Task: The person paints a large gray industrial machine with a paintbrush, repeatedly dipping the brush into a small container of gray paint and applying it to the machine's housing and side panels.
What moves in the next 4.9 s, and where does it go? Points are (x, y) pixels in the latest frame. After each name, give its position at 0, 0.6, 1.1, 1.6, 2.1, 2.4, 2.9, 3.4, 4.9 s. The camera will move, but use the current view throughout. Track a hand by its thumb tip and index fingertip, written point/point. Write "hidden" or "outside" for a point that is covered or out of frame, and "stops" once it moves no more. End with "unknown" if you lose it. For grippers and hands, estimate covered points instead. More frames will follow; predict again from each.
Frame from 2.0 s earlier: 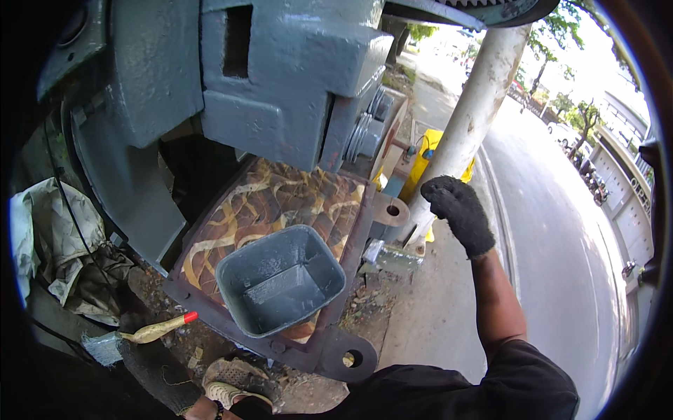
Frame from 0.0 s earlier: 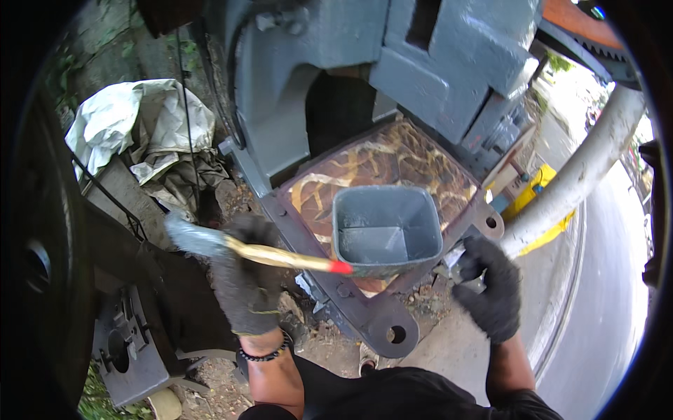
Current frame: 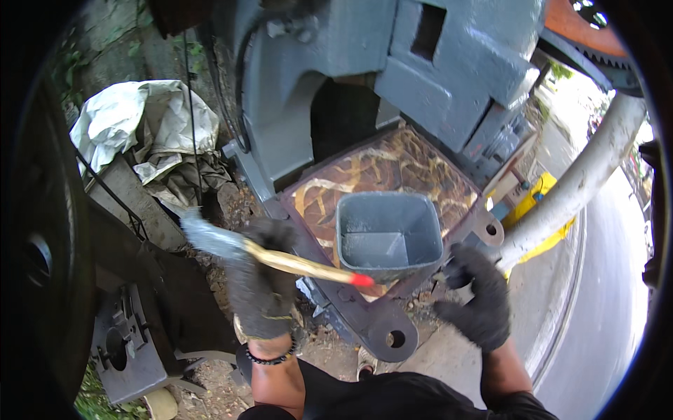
wooden paintbrush with red tip: (265, 255) (476, 218) (375, 224) (449, 208) (457, 243) (458, 240) (480, 224) (456, 235) (631, 127)
left hand: (237, 250)/(261, 230) (442, 332)/(457, 297) (285, 303)/(287, 275) (276, 282)/(278, 260) (286, 245)/(288, 225) (290, 242)/(290, 222) (303, 240)/(301, 229) (300, 242)/(295, 231) (295, 243)/(292, 233)
right hand: (437, 300)/(451, 254) (486, 226)/(479, 204) (366, 235)/(369, 223) (462, 197)/(454, 198) (477, 244)/(463, 244) (474, 250)/(462, 246) (476, 244)/(467, 239) (463, 243)/(461, 233) (648, 158)/(631, 130)

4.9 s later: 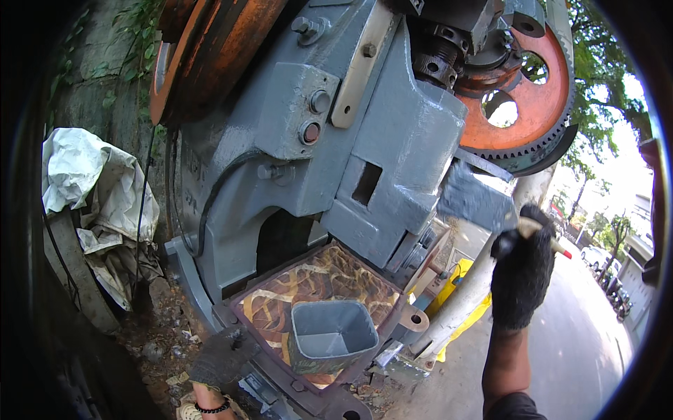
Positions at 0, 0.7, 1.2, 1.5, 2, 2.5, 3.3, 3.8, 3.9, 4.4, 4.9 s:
wooden paintbrush with red tip: (511, 217) (371, 213) (429, 48) (382, 199) (430, 50) (382, 141) (419, 33) (363, 224) (380, 168) (371, 265) (436, 122)
left hand: (251, 345)/(245, 337) (234, 338)/(217, 321) (224, 341)/(201, 327) (222, 341)/(201, 327) (214, 347)/(195, 333) (215, 349)/(196, 335) (218, 347)/(198, 333) stops
right hand: (527, 231)/(513, 218) (377, 226)/(362, 209) (426, 66)/(414, 44) (389, 226)/(373, 210) (411, 44)/(421, 35) (391, 155)/(372, 137) (406, 42)/(406, 25) (359, 234)/(342, 207) (372, 184)/(358, 154) (370, 279)/(351, 262) (408, 136)/(410, 119)

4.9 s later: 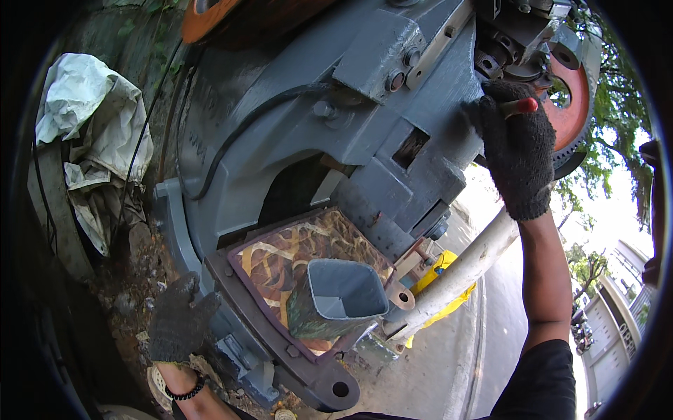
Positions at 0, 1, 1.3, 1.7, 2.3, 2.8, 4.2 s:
wooden paintbrush with red tip: (498, 109) (428, 158) (370, 224) (469, 194) (450, 200) (377, 213) (472, 82)
right hand: (474, 113)/(475, 100) (429, 167)/(421, 144) (363, 235)/(357, 216) (474, 194)/(474, 178) (448, 217)/(446, 194) (379, 222)/(367, 200) (473, 92)/(457, 65)

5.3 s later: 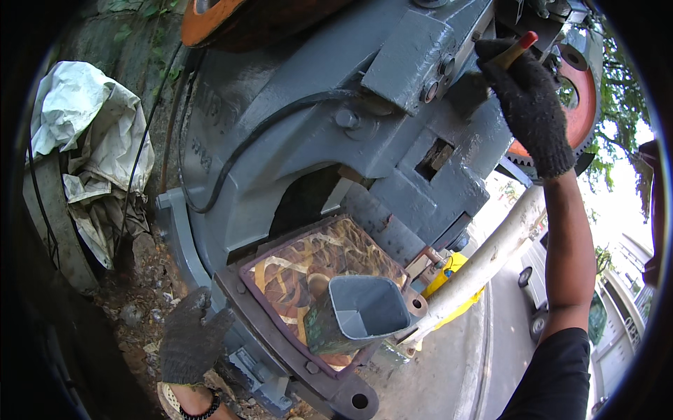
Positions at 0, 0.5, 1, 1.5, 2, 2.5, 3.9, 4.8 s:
wooden paintbrush with red tip: (489, 71) (428, 206) (438, 189) (438, 216) (485, 93) (516, 61) (403, 289) (538, 209)
left hand: (232, 318)/(204, 293) (231, 319)/(205, 299) (236, 319)/(211, 301) (239, 316)/(220, 303) (244, 319)/(228, 305) (244, 321)/(225, 302) (255, 334)/(240, 321) (260, 325)/(243, 313)
right hand: (484, 73)/(476, 52) (429, 242)/(407, 210) (440, 225)/(418, 198) (450, 250)/(430, 238) (487, 88)/(486, 75) (517, 73)/(506, 47) (414, 281)/(408, 272) (553, 220)/(555, 201)

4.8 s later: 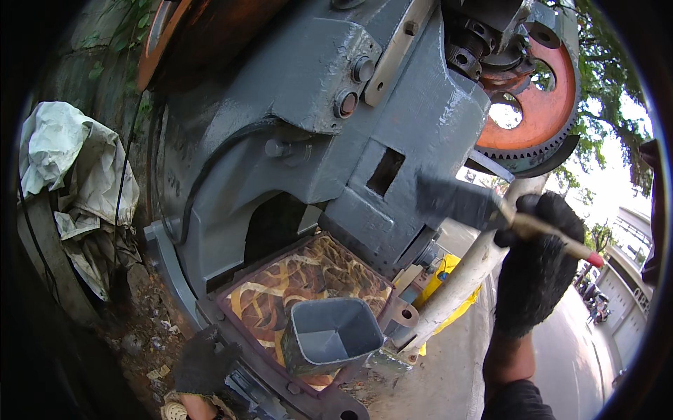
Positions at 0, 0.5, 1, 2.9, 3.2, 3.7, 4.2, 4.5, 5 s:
wooden paintbrush with red tip: (507, 215) (394, 158) (426, 106) (381, 179) (386, 187) (462, 30) (368, 213) (396, 287) (361, 318)
left hand: (238, 350)/(223, 339) (223, 347)/(210, 331) (226, 352)/(209, 335) (229, 353)/(207, 333) (230, 350)/(209, 332) (232, 350)/(210, 328) (231, 350)/(211, 333) (231, 350)/(210, 332) (238, 355)/(222, 341)
right hand: (526, 227)/(528, 203) (400, 179)/(373, 152) (437, 118)/(407, 92) (391, 189)/(361, 175) (381, 201)/(356, 169) (441, 32)/(440, 13) (369, 239)/(340, 217) (391, 327)/(366, 298) (364, 317)/(364, 307)

